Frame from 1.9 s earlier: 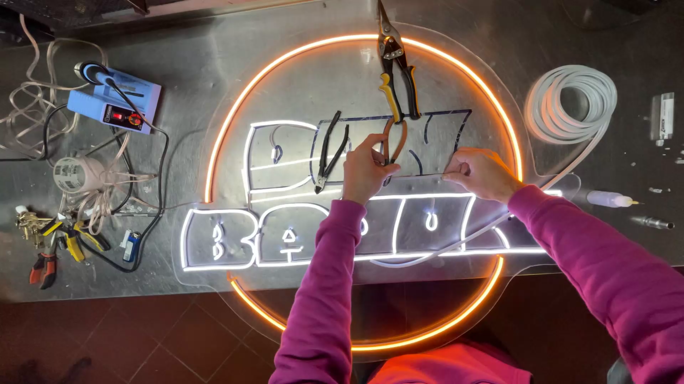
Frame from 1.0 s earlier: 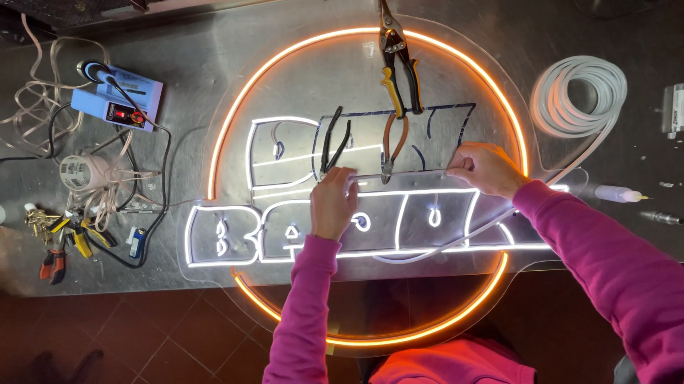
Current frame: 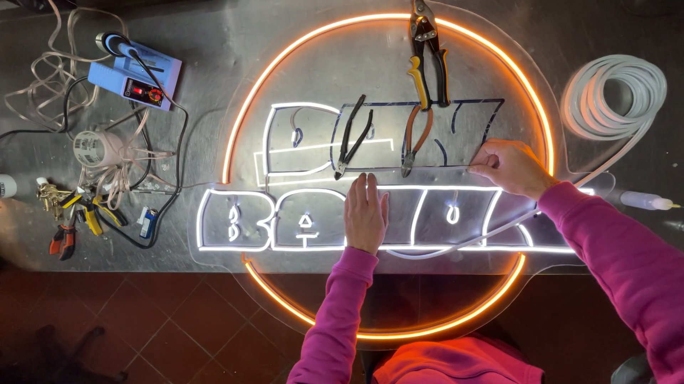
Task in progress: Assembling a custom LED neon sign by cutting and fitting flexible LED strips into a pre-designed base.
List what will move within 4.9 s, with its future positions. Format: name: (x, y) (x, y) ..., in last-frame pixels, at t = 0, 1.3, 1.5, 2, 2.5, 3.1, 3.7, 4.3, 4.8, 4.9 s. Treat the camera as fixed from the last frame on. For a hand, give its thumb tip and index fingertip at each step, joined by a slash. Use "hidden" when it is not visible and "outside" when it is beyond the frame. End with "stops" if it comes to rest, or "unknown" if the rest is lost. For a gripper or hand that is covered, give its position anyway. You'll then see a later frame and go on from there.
left hand: (385, 192)/(372, 176) (381, 192)/(369, 176) (381, 191)/(370, 176) (383, 192)/(371, 175) (384, 192)/(373, 175) (367, 174)/(373, 167) (364, 174)/(378, 169) (357, 174)/(373, 166) stops

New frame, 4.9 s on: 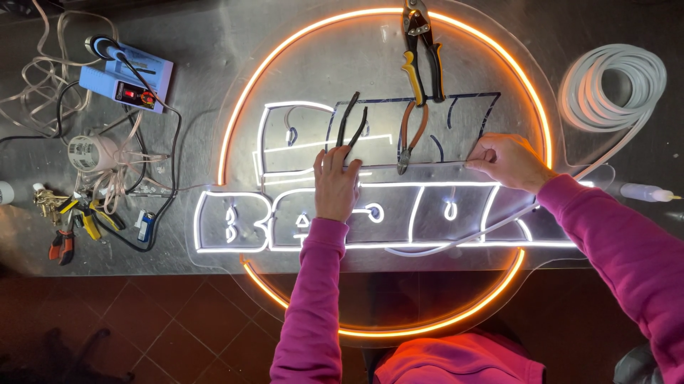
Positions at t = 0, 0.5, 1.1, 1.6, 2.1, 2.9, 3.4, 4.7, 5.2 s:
left hand: (354, 168)/(359, 164) (398, 175)/(405, 157) (424, 164)/(424, 160) (434, 161)/(438, 163) (437, 160)/(442, 160) (442, 165)/(443, 157) (429, 166)/(427, 157) (424, 163)/(414, 164) (437, 163)/(428, 164)

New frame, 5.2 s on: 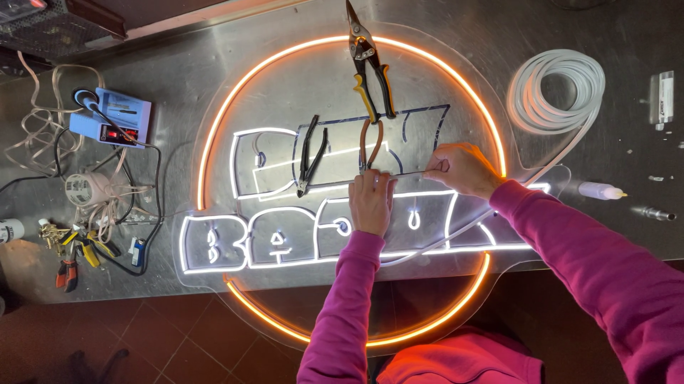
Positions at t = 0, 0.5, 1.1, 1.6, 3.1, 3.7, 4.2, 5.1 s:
left hand: (395, 179)/(388, 180) (398, 176)/(399, 177) (396, 175)/(401, 174) (398, 177)/(401, 173) (398, 178)/(400, 178) (394, 178)/(398, 175) (350, 197)/(351, 172) (357, 183)/(356, 165)
right hand: (429, 177)/(431, 171) (429, 176)/(432, 171) (430, 176)/(431, 171) (429, 176)/(429, 169) (409, 174)/(408, 172) (408, 177)/(406, 173) (403, 176)/(391, 172) (403, 175)/(390, 175)

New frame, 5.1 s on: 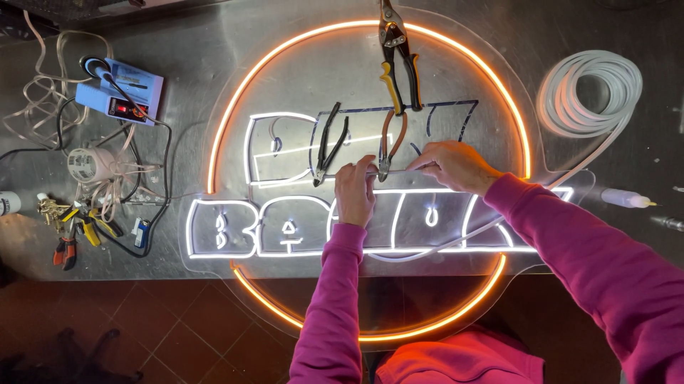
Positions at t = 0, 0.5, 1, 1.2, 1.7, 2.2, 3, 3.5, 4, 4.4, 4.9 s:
left hand: (374, 175)/(375, 157) (373, 173)/(377, 160) (374, 172)/(379, 160) (374, 172)/(379, 160) (373, 173)/(377, 158) (364, 173)/(366, 161) (408, 171)/(417, 169) (407, 172)/(417, 168) (416, 174)/(421, 169) stops
right hand: (425, 169)/(411, 169) (425, 171)/(412, 169) (426, 172)/(411, 169) (426, 171)/(410, 168) (425, 171)/(412, 168) (427, 172)/(420, 165) (427, 169)/(422, 162) (428, 168)/(421, 160) (429, 169)/(421, 158) (444, 170)/(439, 160) (452, 172)/(447, 165)

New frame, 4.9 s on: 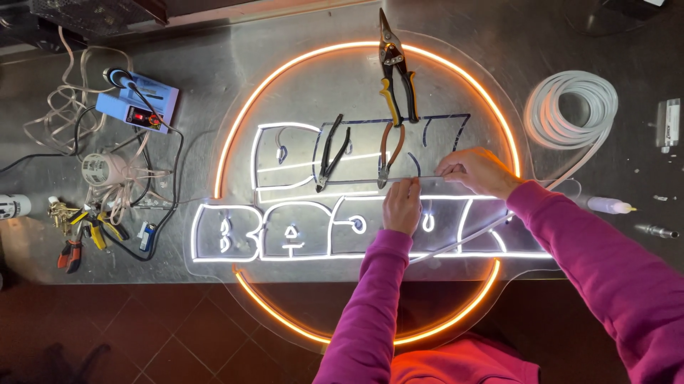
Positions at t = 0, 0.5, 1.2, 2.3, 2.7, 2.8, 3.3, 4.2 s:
yellow and black tin snips: (394, 67) (394, 67) (388, 69) (471, 141) (449, 170) (446, 173) (442, 171) (437, 171)
right hand: (446, 181)/(441, 175) (446, 181)/(439, 174) (375, 106)/(402, 74) (492, 172)/(475, 144) (486, 181)/(455, 154) (484, 181)/(461, 161) (479, 176)/(451, 157) (436, 180)/(417, 161)

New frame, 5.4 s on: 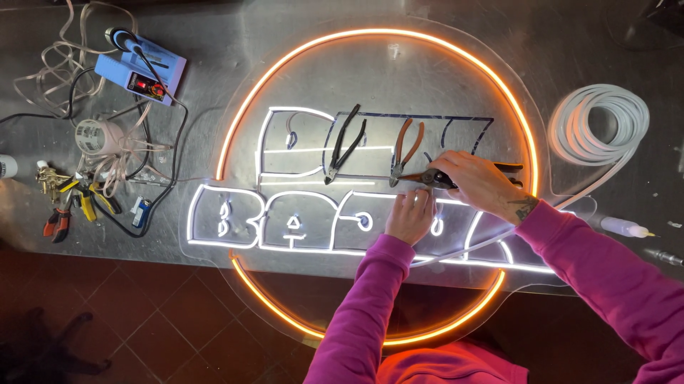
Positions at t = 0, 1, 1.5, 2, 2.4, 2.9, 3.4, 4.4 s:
right hand: (449, 190)/(435, 169) (440, 194)/(433, 170) (443, 192)/(436, 171) (439, 197)/(429, 176) (438, 193)/(433, 172) (425, 186)/(431, 170) (424, 186)/(431, 172) (445, 199)/(428, 163)

